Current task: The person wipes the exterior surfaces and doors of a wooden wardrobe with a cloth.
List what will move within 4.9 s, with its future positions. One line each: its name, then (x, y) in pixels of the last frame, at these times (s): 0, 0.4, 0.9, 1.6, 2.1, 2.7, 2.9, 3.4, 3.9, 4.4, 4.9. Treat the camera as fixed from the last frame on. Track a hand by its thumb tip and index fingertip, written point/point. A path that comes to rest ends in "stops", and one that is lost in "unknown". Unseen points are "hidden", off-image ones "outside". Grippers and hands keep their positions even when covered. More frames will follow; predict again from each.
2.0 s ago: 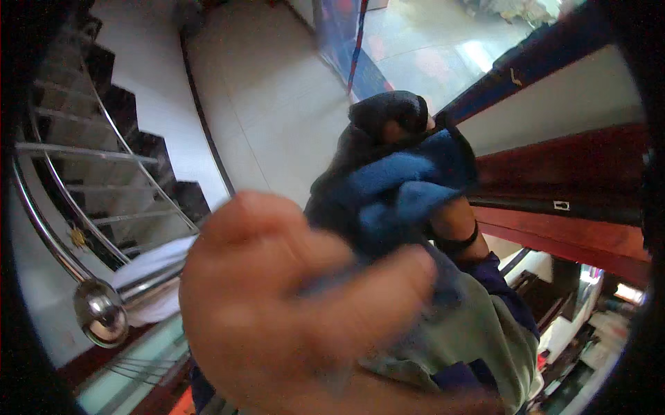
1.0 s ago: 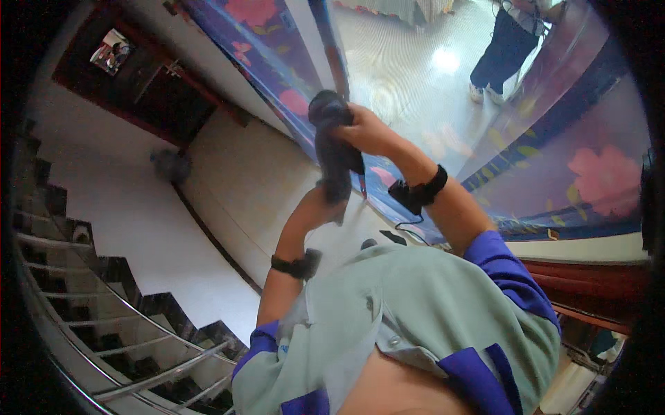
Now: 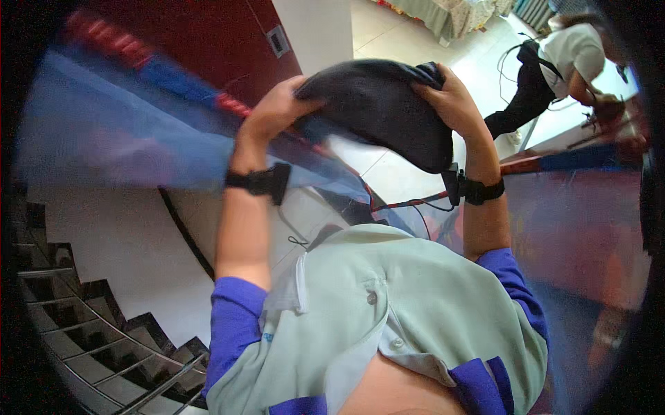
gray and blue cleaning cloth: (379, 109) (303, 92) outside (240, 6) outside outside outside outside outside outside outside
blue floral mesh door curtain: (177, 135) (145, 190) (228, 91) stops
left hand: (334, 98)/(330, 89) (229, 87)/(242, 86) (201, 25)/(192, 21) (259, 12)/(224, 12) (257, 9)/(228, 11) (313, 12)/outside outside outside outside outside outside
right hand: (419, 83)/(424, 72) (337, 65)/(338, 43) outside (266, 21)/(251, 19) (273, 8)/(259, 5) (324, 3)/outside outside outside outside outside outside

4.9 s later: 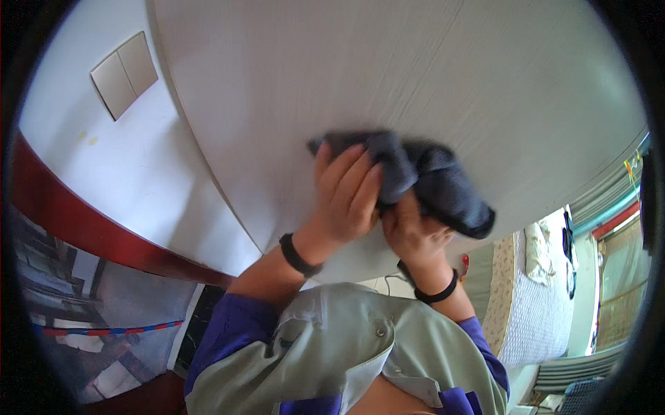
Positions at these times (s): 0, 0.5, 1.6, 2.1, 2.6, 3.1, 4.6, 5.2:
gray and blue cleaning cloth: (407, 174) (314, 187) (245, 47) (263, 187) (332, 128) (389, 162) (362, 232) (384, 178)
left hand: (384, 190)/(381, 172) (304, 188)/(283, 169) (247, 88)/(219, 55) (279, 202)/(264, 187) (327, 152)/(312, 114) (352, 197)/(363, 174) (375, 243)/(370, 221) (383, 199)/(376, 179)
right hand: (393, 188)/(394, 169) (318, 224)/(304, 204) (255, 104)/(216, 68) (263, 217)/(252, 208) (336, 171)/(320, 151) (373, 197)/(369, 176) (373, 262)/(369, 256) (401, 227)/(383, 213)

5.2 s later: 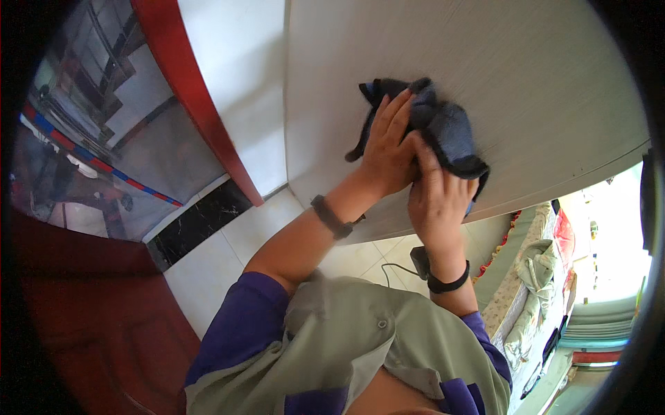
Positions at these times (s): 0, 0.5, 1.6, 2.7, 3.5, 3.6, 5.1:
gray and blue cleaning cloth: (431, 122) (361, 165) (343, 152) (424, 198) (462, 180) (475, 174) (455, 183)
left hand: (422, 148)/(425, 122) (367, 175)/(356, 154) (359, 168)/(345, 146) (417, 201)/(422, 174) (447, 208)/(460, 171) (461, 207)/(477, 167) (448, 196)/(450, 170)
right hand: (427, 175)/(417, 143) (365, 200)/(356, 184) (348, 184)/(344, 175) (424, 225)/(426, 214) (464, 208)/(478, 194) (473, 206)/(489, 191) (455, 214)/(454, 199)

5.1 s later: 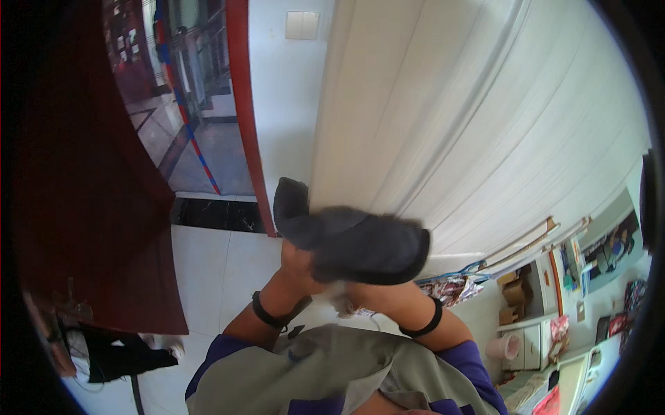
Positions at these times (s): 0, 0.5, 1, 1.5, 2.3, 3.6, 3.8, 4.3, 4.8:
gray and blue cleaning cloth: (351, 243) (387, 198) (454, 184) (510, 178) (559, 213) (541, 262) (559, 248) (555, 257) (534, 289)
left hand: (346, 257)/(353, 229) (381, 215)/(364, 164) (435, 216)/(450, 180) (496, 207)/(504, 164) (536, 237)/(554, 208) (532, 264)/(532, 249) (549, 249)/(554, 232) (541, 248)/(542, 239) (543, 264)/(543, 258)
right hand: (334, 271)/(332, 248) (401, 239)/(404, 215) (482, 219)/(490, 201) (514, 242)/(527, 221) (565, 218)/(572, 212) (549, 275)/(552, 272) (560, 267)/(570, 251) (563, 275)/(569, 266) (526, 303)/(526, 301)

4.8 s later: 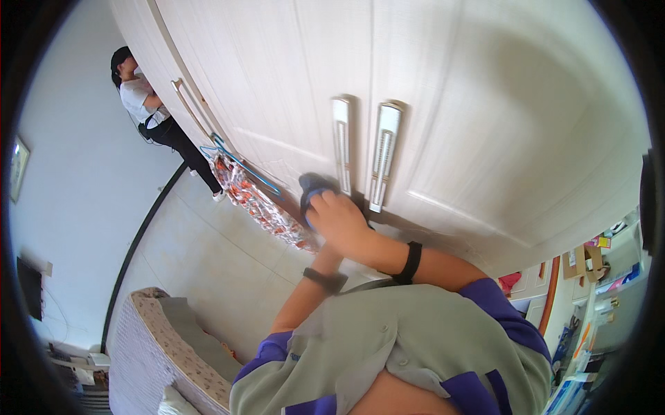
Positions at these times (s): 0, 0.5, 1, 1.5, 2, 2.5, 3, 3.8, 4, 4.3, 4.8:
gray and blue cleaning cloth: (314, 193) (380, 222) (433, 171) (469, 133) (472, 144) (481, 126) (450, 218) (511, 242) (568, 193) (499, 238) (560, 200)
left hand: (353, 181)/(337, 160) (409, 251)/(402, 228) (442, 189)/(433, 156) (489, 154)/(492, 103) (477, 147)/(485, 115) (500, 161)/(506, 103) (462, 217)/(460, 198) (517, 259)/(518, 234) (572, 222)/(585, 182) (486, 263)/(501, 253) (561, 235)/(568, 207)
right hand: (319, 221)/(318, 216) (390, 250)/(388, 246) (460, 212)/(460, 199) (481, 195)/(485, 177) (485, 199)/(499, 193) (499, 183)/(519, 166) (479, 241)/(475, 235) (519, 248)/(532, 224) (555, 218)/(565, 175) (509, 248)/(518, 220) (566, 228)/(577, 179)

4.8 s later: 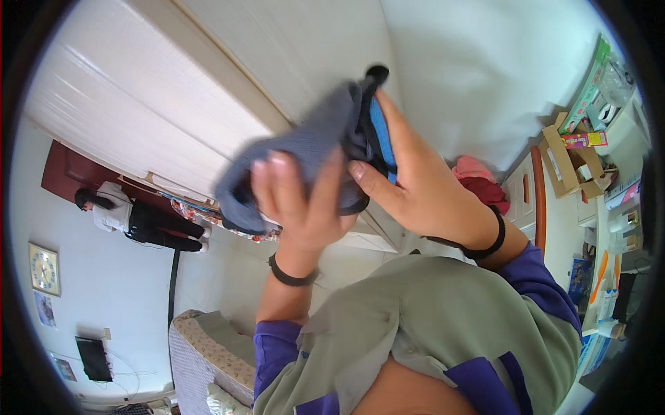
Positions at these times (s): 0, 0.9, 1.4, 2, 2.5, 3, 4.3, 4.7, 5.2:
gray and blue cleaning cloth: (310, 150) (304, 150) (337, 188) (370, 192) (311, 144) (307, 120) (313, 36) (369, 88) (347, 72)
left hand: (356, 185)/(337, 150) (326, 187)/(300, 145) (356, 210)/(344, 194) (384, 193)/(370, 174) (355, 145)/(329, 111) (326, 148)/(318, 85) (325, 88)/(319, 43) (377, 106)/(372, 86) (362, 100)/(360, 89)
right hand: (363, 173)/(372, 99) (343, 147)/(323, 95) (360, 187)/(344, 149) (371, 185)/(369, 150) (337, 133)/(325, 87) (331, 123)/(319, 73) (303, 27)/outside (363, 81)/(372, 59) (347, 81)/(347, 43)

